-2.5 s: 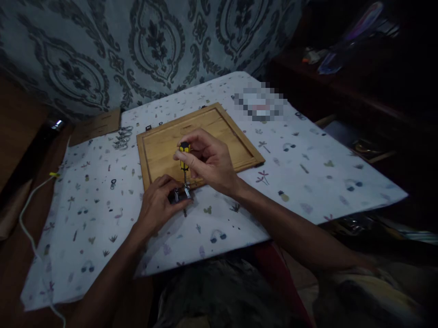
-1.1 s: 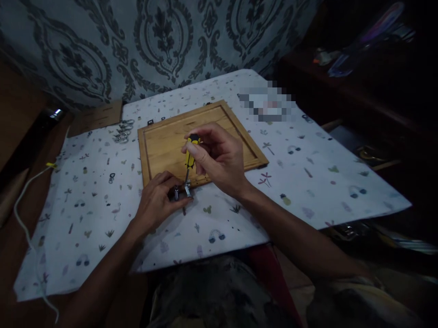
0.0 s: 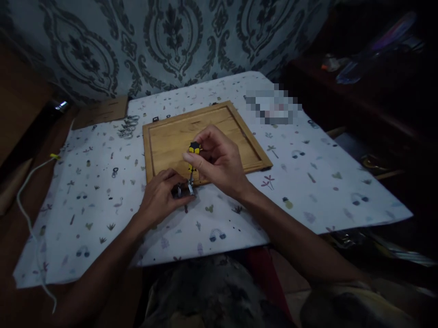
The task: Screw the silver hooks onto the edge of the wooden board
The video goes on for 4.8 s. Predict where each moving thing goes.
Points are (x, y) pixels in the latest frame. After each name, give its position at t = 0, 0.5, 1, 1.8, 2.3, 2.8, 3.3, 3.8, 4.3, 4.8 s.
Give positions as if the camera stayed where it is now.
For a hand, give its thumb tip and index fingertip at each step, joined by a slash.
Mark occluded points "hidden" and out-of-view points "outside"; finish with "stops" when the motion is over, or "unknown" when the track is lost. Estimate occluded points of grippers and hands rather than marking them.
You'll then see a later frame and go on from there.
yellow and black screwdriver: (193, 162) (171, 167) (169, 166) (167, 168) (170, 169) (172, 171) (170, 173) (183, 163) (193, 152) (187, 152)
right hand: (177, 155)/(192, 149) (164, 159)/(166, 150) (162, 157)/(170, 148) (164, 159)/(166, 150) (166, 161)/(170, 151) (167, 163)/(175, 155) (163, 168)/(172, 157) (171, 159)/(167, 155) (177, 152)/(189, 155) (172, 149)/(188, 154)

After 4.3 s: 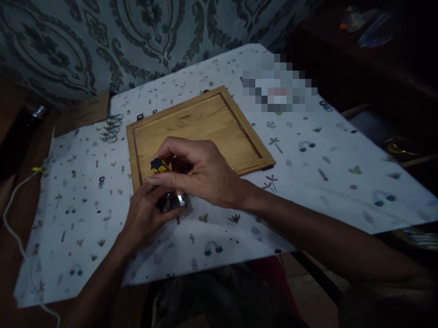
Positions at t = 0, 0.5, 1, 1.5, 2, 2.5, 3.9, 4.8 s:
yellow and black screwdriver: (164, 172) (158, 170) (153, 175) (151, 183) (156, 187) (166, 183) (185, 178) (175, 185)
left hand: (179, 202)/(176, 190) (179, 200)/(173, 191) (182, 200)/(175, 193) (187, 204)/(179, 196) stops
right hand: (136, 180)/(161, 174) (135, 172)/(160, 173) (132, 177)/(162, 175) (130, 185)/(157, 183) (137, 189)/(161, 189) (146, 186)/(164, 183) (167, 160)/(184, 165) (157, 181)/(156, 171)

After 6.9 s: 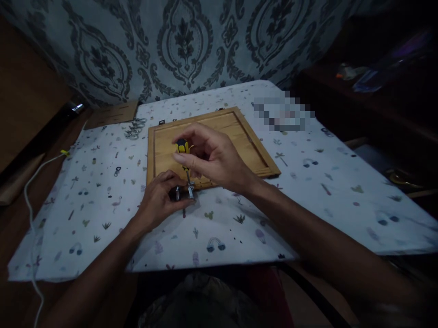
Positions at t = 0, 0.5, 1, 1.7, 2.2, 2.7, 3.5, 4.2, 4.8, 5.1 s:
yellow and black screwdriver: (185, 159) (188, 162) (197, 158) (198, 162) (196, 163) (194, 166) (196, 166) (195, 162) (204, 164) (198, 162)
right hand: (170, 155)/(173, 147) (176, 158)/(178, 149) (188, 143)/(188, 141) (186, 147)/(185, 146) (183, 153)/(185, 150) (186, 155)/(179, 148) (184, 153)/(175, 151) (178, 156)/(181, 155) (182, 165)/(202, 159) (175, 163)/(191, 160)

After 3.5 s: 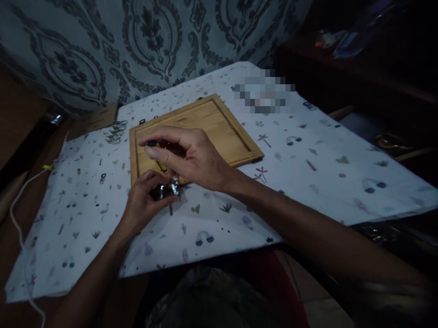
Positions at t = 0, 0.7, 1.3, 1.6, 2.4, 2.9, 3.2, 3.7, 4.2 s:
yellow and black screwdriver: (161, 162) (160, 158) (163, 159) (162, 157) (168, 155) (166, 156) stops
right hand: (143, 151)/(136, 149) (137, 155)/(143, 153) (132, 163)/(165, 154) (132, 162)/(155, 157) (144, 141)/(152, 143) (144, 143)/(154, 146) (140, 153)/(157, 149) (139, 153)/(155, 150) (137, 148)/(161, 147)

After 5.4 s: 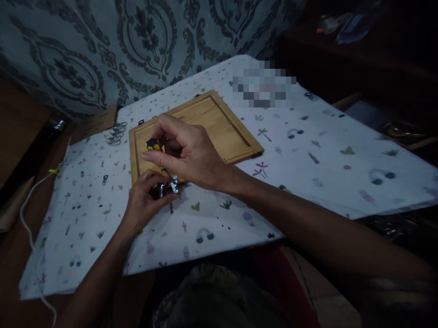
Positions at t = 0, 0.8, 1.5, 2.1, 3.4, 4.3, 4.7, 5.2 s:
right hand: (137, 151)/(156, 149) (137, 152)/(148, 150) (130, 158)/(160, 153) (139, 143)/(163, 145) (138, 153)/(149, 150) (136, 157)/(152, 148) (136, 157)/(157, 153) (131, 156)/(164, 152)

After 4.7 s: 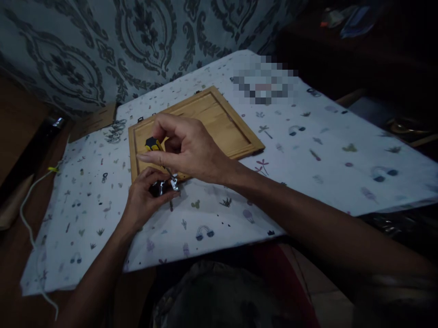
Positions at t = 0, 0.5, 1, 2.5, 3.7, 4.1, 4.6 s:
right hand: (135, 153)/(156, 150) (130, 152)/(164, 148) (136, 135)/(164, 145) (134, 150)/(143, 150) (138, 137)/(160, 142) (135, 149)/(154, 146) (138, 147)/(150, 144)

